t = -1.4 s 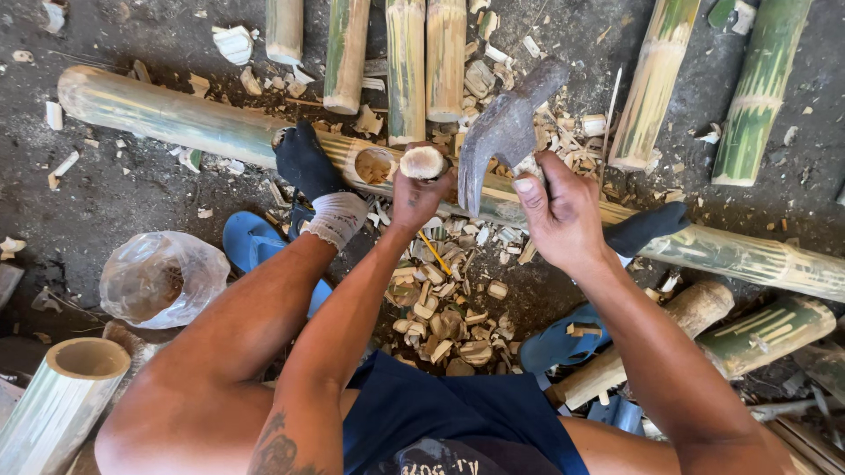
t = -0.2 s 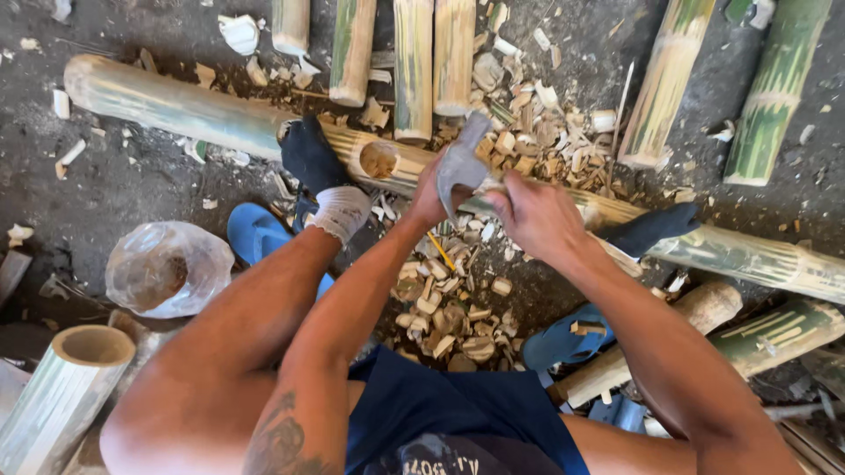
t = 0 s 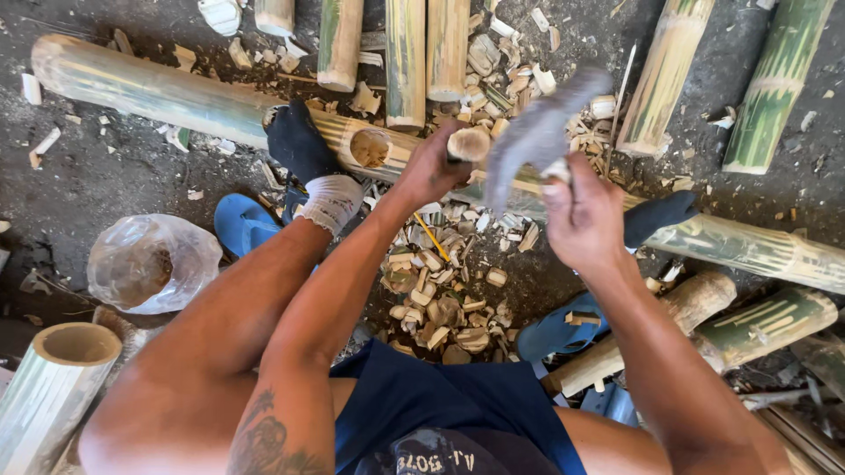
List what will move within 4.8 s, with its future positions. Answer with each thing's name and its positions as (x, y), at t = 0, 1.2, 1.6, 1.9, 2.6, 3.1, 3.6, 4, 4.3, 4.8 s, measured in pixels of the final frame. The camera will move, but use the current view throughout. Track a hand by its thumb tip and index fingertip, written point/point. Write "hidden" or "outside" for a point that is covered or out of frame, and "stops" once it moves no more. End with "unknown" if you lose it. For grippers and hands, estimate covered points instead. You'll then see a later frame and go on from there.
claw hammer: (548, 148) (584, 186) (581, 189) (558, 175) (572, 168) (568, 172) (512, 168) (533, 138) (553, 116) (552, 127)
wooden-handled chisel: (465, 148) (488, 136) (482, 135) (472, 142) (456, 143) (461, 142) (460, 136) (478, 132) (486, 133) (488, 132)
left hand: (467, 171)/(464, 129) (491, 162)/(498, 121) (488, 161)/(496, 115) (482, 170)/(486, 119) (476, 160)/(469, 119) (481, 159)/(474, 124) (487, 170)/(482, 120) (500, 164)/(500, 115) (502, 168)/(501, 124) (503, 162)/(503, 122)
right hand: (551, 181)/(548, 179) (580, 209)/(572, 218) (575, 212)/(570, 224) (552, 196)/(563, 194) (567, 196)/(575, 203) (566, 198)/(572, 203) (517, 187)/(534, 179) (525, 165)/(536, 160) (555, 159)/(553, 151) (559, 168)/(558, 158)

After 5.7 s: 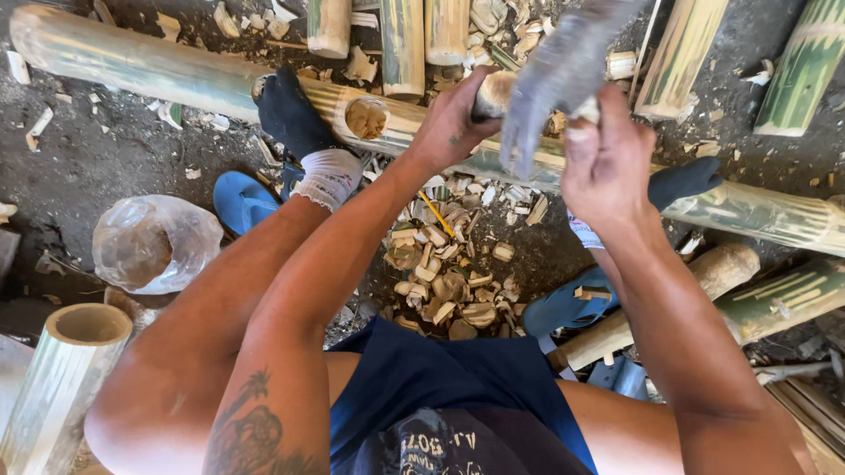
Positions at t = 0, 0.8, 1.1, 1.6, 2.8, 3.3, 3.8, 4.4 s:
claw hammer: (568, 79) (579, 65) (556, 55) (414, 67) (564, 111) (569, 102) (479, 65) (494, 59)
wooden-handled chisel: (492, 98) (400, 101) (405, 93) (434, 102) (424, 72) (455, 91) (444, 109) hidden
left hand: (504, 124)/(498, 81) (412, 99)/(410, 88) (418, 91)/(414, 78) (454, 94)/(450, 89) (437, 42)/(423, 28) (490, 77)/(479, 42) (472, 107)/(458, 79) (463, 113)/(440, 96)
right hand: (573, 130)/(561, 110) (583, 106)/(586, 104) (563, 96)/(568, 98) (446, 77)/(481, 74) (554, 126)/(561, 147) (559, 127)/(567, 120) (513, 118)/(520, 104) (518, 115)/(534, 101)

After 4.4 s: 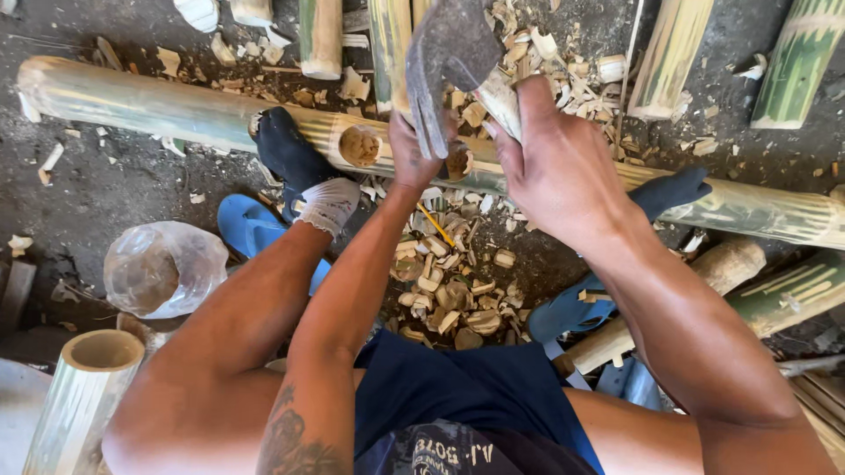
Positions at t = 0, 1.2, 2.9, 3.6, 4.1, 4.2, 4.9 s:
claw hammer: (478, 77) (437, 146) (560, 125) (666, 195) (684, 190) (689, 188) (754, 170)
short bamboo tube with green streak: (389, 50) (389, 50) outside (463, 49) (500, 27) (517, 28) (520, 53)
left hand: (456, 121)/(432, 105) (462, 143)/(438, 127) (441, 50)/(394, 44) (502, 118)/(445, 32) (520, 114)/outside (529, 119)/outside (583, 97)/outside
right hand: (505, 132)/(522, 116) (487, 159)/(492, 144) (553, 132)/(562, 121) (631, 176)/(643, 156) unknown

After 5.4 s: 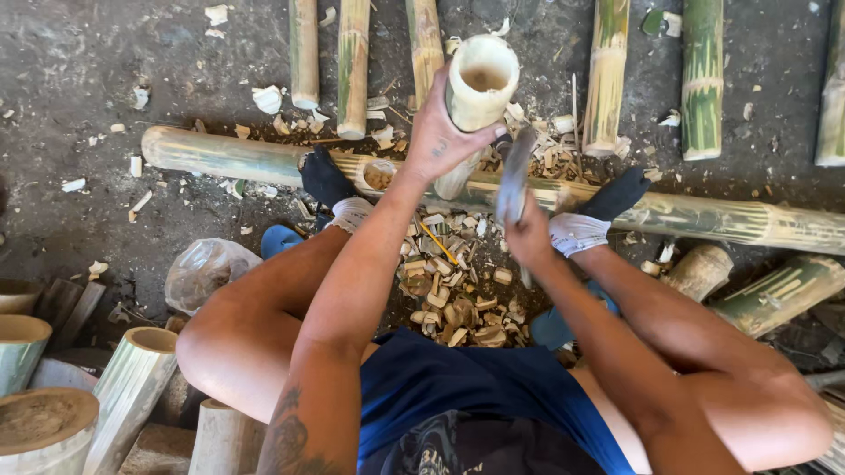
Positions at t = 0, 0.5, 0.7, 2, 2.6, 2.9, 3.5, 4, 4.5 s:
claw hammer: (515, 191) (499, 269) stops
wooden-handled chisel: (503, 142) (503, 142) (503, 142) (503, 142) (503, 142) (503, 142) (542, 126) (570, 116) (570, 116)
long bamboo pole with holes: (478, 191) (478, 191) (478, 191) (478, 191) (478, 191) (478, 191) (522, 206) (504, 219) (461, 211)
short bamboo tube with green streak: (473, 108) (479, 124) (491, 126) (592, 91) (420, 107) (418, 79) (413, 73) stops
left hand: (504, 131)/(461, 59) (504, 161)/(463, 76) (487, 181)/(451, 81) (551, 131)/(512, 76) (445, 159)/(396, 127) (454, 129)/(445, 103) (519, 218)/(525, 188) (549, 233)/(581, 202) (506, 236)/(535, 195)
right hand: (510, 207)/(513, 188) (545, 159)/(527, 151) (594, 70)/(558, 48) (774, 132)/(662, 109) (463, 209)/(458, 217) (502, 179)/(502, 177) (553, 174)/(573, 151) (580, 208)/(590, 196) (553, 236)/(574, 197)

